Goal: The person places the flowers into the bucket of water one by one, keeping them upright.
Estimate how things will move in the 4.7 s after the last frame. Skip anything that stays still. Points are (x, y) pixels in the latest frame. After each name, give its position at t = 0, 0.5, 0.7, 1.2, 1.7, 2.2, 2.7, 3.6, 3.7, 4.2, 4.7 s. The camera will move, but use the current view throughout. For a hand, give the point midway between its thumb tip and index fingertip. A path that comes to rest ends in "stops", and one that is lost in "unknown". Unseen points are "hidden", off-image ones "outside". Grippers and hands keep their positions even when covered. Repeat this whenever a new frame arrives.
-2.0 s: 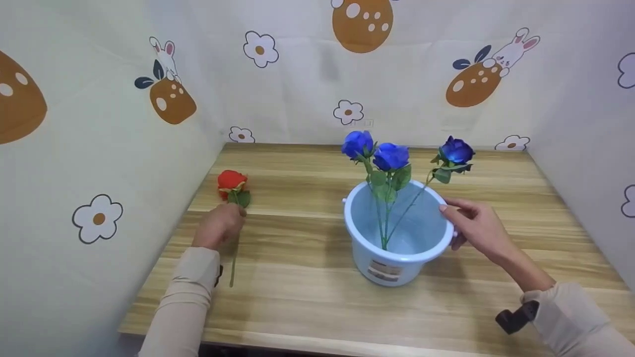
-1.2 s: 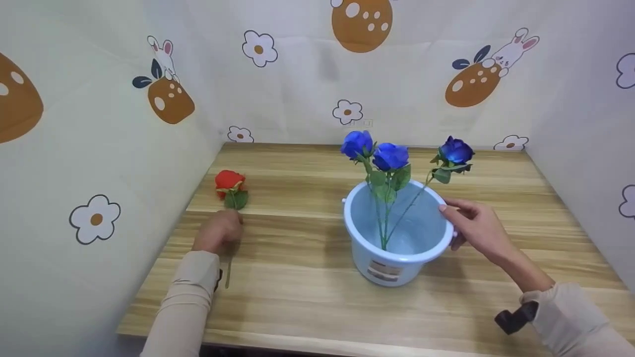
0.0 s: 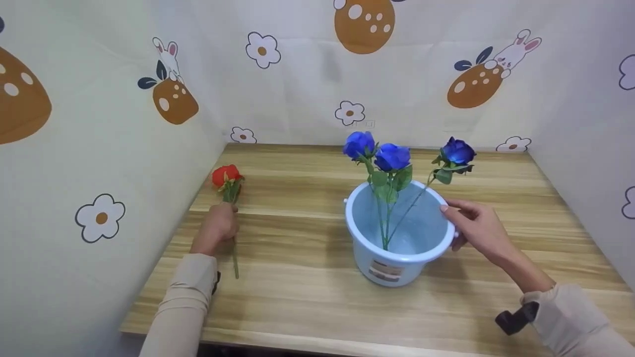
red rose with green stem: (231, 196) (247, 173) (259, 162) (289, 142) (300, 136) (310, 136) (316, 138) (324, 141) (325, 142) (329, 144) (333, 147)
left hand: (230, 221) (247, 203) (261, 195) (297, 176) (312, 168) (325, 165) (334, 166) (342, 172) (343, 173) (348, 179) (351, 184)

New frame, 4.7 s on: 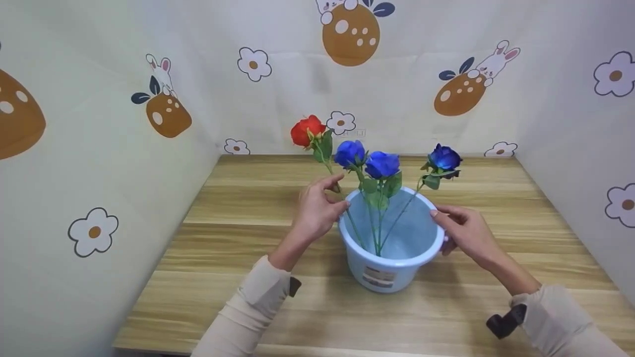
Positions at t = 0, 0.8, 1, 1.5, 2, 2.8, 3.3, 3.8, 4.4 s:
red rose with green stem: (323, 156) (327, 162) (327, 163) (327, 165) stops
left hand: (342, 192) (348, 200) (349, 201) (349, 204) (350, 206) (353, 209) (353, 211) (348, 207) (345, 204)

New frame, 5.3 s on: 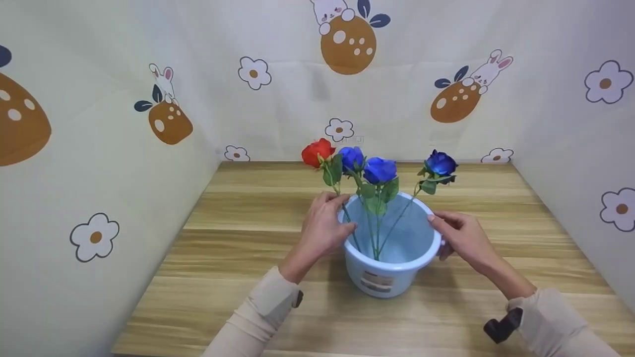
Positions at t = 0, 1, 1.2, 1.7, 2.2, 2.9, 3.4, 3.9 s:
red rose with green stem: (330, 177) (329, 185) (328, 189) (329, 191) (336, 190) (335, 192) stops
left hand: (349, 212) (353, 218) (354, 220) stops

